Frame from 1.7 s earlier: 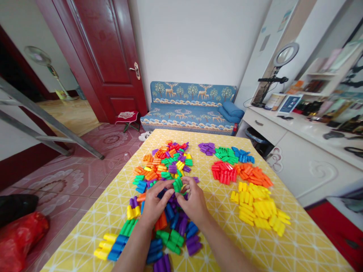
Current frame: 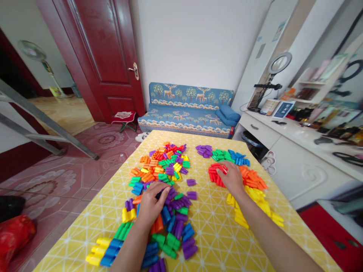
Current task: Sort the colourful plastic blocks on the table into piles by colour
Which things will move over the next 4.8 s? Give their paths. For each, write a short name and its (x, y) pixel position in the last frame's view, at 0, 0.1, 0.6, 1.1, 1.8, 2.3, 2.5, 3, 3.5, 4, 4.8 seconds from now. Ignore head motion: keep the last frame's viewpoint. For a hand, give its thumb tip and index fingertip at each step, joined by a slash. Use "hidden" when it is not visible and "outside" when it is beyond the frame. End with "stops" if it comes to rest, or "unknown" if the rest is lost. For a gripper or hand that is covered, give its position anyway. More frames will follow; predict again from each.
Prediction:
pile of red blocks: (218, 174) (219, 174) (217, 174) (217, 174) (217, 174) (217, 173) (215, 174) (210, 178) (205, 205) (203, 229) (255, 268)
red plastic block: hidden hidden hidden hidden hidden hidden hidden hidden hidden (197, 246) outside
right hand: (219, 169)/(219, 164) (221, 171)/(224, 166) (219, 171)/(223, 167) (219, 168)/(227, 166) (214, 165)/(220, 163) (211, 166)/(214, 162) (209, 165)/(214, 160) (207, 171)/(207, 168) (200, 193)/(200, 192) (195, 221)/(195, 217) (247, 268)/(242, 255)

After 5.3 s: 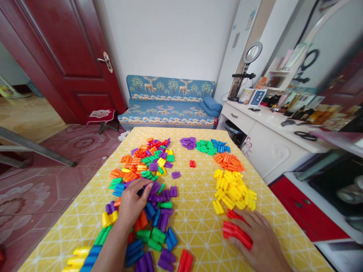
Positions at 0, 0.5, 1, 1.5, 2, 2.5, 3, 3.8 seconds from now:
pile of yellow blocks: (234, 191) (234, 191) (228, 190) (212, 176) (209, 174) (207, 175) stops
red plastic block: (193, 163) (193, 163) (193, 163) (193, 163) (193, 163) (193, 163) (188, 163) (231, 203)
left hand: (152, 184)/(153, 183) (194, 197)/(197, 186) (224, 224)/(226, 191) (211, 193)/(211, 175) (200, 195)/(203, 175) (153, 190)/(153, 181) (148, 190)/(149, 182) (149, 190)/(150, 183)
right hand: (232, 235)/(228, 219) (251, 203)/(250, 183) (237, 205)/(231, 182) (215, 187)/(211, 169) (219, 164)/(214, 156) (220, 165)/(216, 161) (191, 165)/(187, 164) (229, 199)/(228, 199)

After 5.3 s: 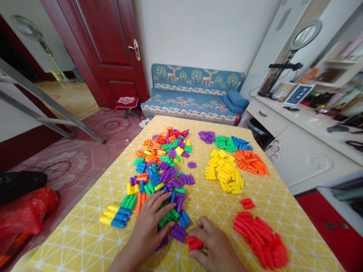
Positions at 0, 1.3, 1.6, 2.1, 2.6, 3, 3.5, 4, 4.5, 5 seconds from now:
purple plastic block: hidden (184, 193) (184, 193) (191, 191) stops
left hand: (171, 220)/(177, 206) (185, 178)/(187, 166) (181, 197)/(187, 184) (191, 191)/(192, 191) (156, 159)/(159, 149) (161, 157)/(161, 152) (177, 134)/(176, 126) (178, 138)/(182, 134) stops
right hand: (196, 252)/(187, 241) (207, 212)/(204, 208) (196, 208)/(192, 194) (191, 195)/(187, 187) (190, 193)/(188, 191) (189, 193)/(188, 192) (189, 194)/(187, 192) (189, 193)/(187, 192) stops

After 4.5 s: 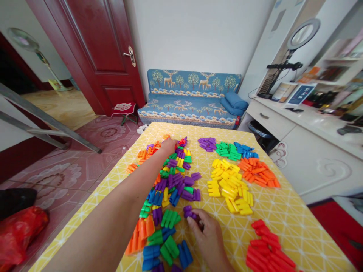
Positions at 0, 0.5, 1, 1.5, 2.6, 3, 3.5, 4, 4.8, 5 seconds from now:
purple plastic block: (191, 213) (191, 213) (186, 194) hidden hidden hidden hidden hidden hidden hidden
red plastic block: (177, 144) (174, 146) (177, 184) (190, 198) (283, 248) (283, 248) hidden hidden hidden hidden
red plastic block: hidden hidden hidden hidden (162, 199) (164, 200) (279, 215) hidden hidden hidden
left hand: (174, 150)/(177, 146) (173, 150)/(177, 144) (178, 184)/(176, 175) (181, 194)/(180, 185) (158, 181)/(176, 174) (157, 180)/(175, 175) (158, 179)/(177, 177) (159, 178)/(177, 177) (170, 155)/(174, 153) (172, 151)/(175, 144)
right hand: (190, 217)/(188, 215) (190, 216)/(188, 214) (188, 202)/(191, 186) (190, 197)/(189, 188) (174, 217)/(168, 193) (161, 208)/(164, 196) (278, 219)/(275, 213) (246, 206)/(243, 204) (189, 189)/(187, 190) (189, 189)/(187, 191)

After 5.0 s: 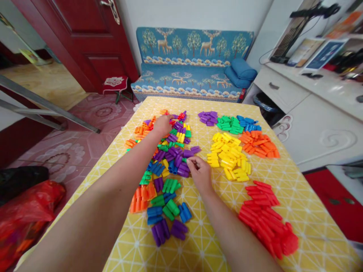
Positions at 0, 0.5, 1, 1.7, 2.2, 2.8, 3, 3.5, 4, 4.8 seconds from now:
red plastic block: hidden (173, 124) (180, 126) (200, 144) (195, 142) (192, 145) (192, 145) (191, 146) (191, 146) (178, 154)
red plastic block: hidden hidden hidden hidden hidden (172, 115) (173, 118) hidden hidden (157, 154)
red plastic block: hidden hidden hidden (182, 117) (182, 117) (182, 117) (182, 117) (183, 118) (175, 117) (162, 151)
purple plastic block: hidden hidden hidden hidden hidden hidden hidden hidden (183, 117) (172, 143)
left hand: (171, 126)/(174, 118) (170, 129)/(175, 125) (178, 129)/(182, 125) (185, 133)/(184, 135) (177, 126)/(180, 123) (172, 119)/(173, 117) (171, 121)/(171, 120) (181, 122)/(186, 118) (177, 122)/(179, 121) (171, 154)/(169, 142)
right hand: (189, 161)/(186, 163) (188, 160)/(186, 163) (189, 160)/(187, 160) (202, 141)/(199, 144) (190, 139)/(192, 134) (189, 143)/(189, 137) (188, 143)/(188, 138) (188, 144)/(188, 138) (187, 144)/(187, 137) (175, 147)/(174, 144)

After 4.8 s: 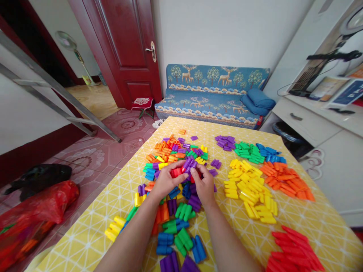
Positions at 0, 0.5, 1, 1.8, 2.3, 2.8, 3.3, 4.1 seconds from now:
red plastic block: (194, 176) (188, 171) (196, 178) stops
red plastic block: (175, 173) (177, 174) (172, 169) (174, 172) (178, 170) (179, 169) (180, 170) (185, 173)
red plastic block: (180, 171) (183, 173) (182, 168) (186, 169) (192, 171) (288, 208) (327, 270) outside
purple plastic block: (190, 164) (197, 170) (201, 165) hidden hidden hidden hidden hidden
left hand: (188, 175)/(188, 163) (188, 177)/(188, 168) (180, 167)/(183, 164) (186, 173)/(186, 168) (184, 171)/(185, 160) (185, 173)/(185, 160) (186, 174)/(185, 160) (190, 181)/(190, 162)
right hand: (193, 169)/(192, 165) (191, 170)/(192, 167) (196, 166)/(206, 157) (187, 171)/(184, 165) (188, 173)/(192, 167) (279, 210)/(277, 196) (318, 253)/(320, 265) (187, 186)/(185, 164)

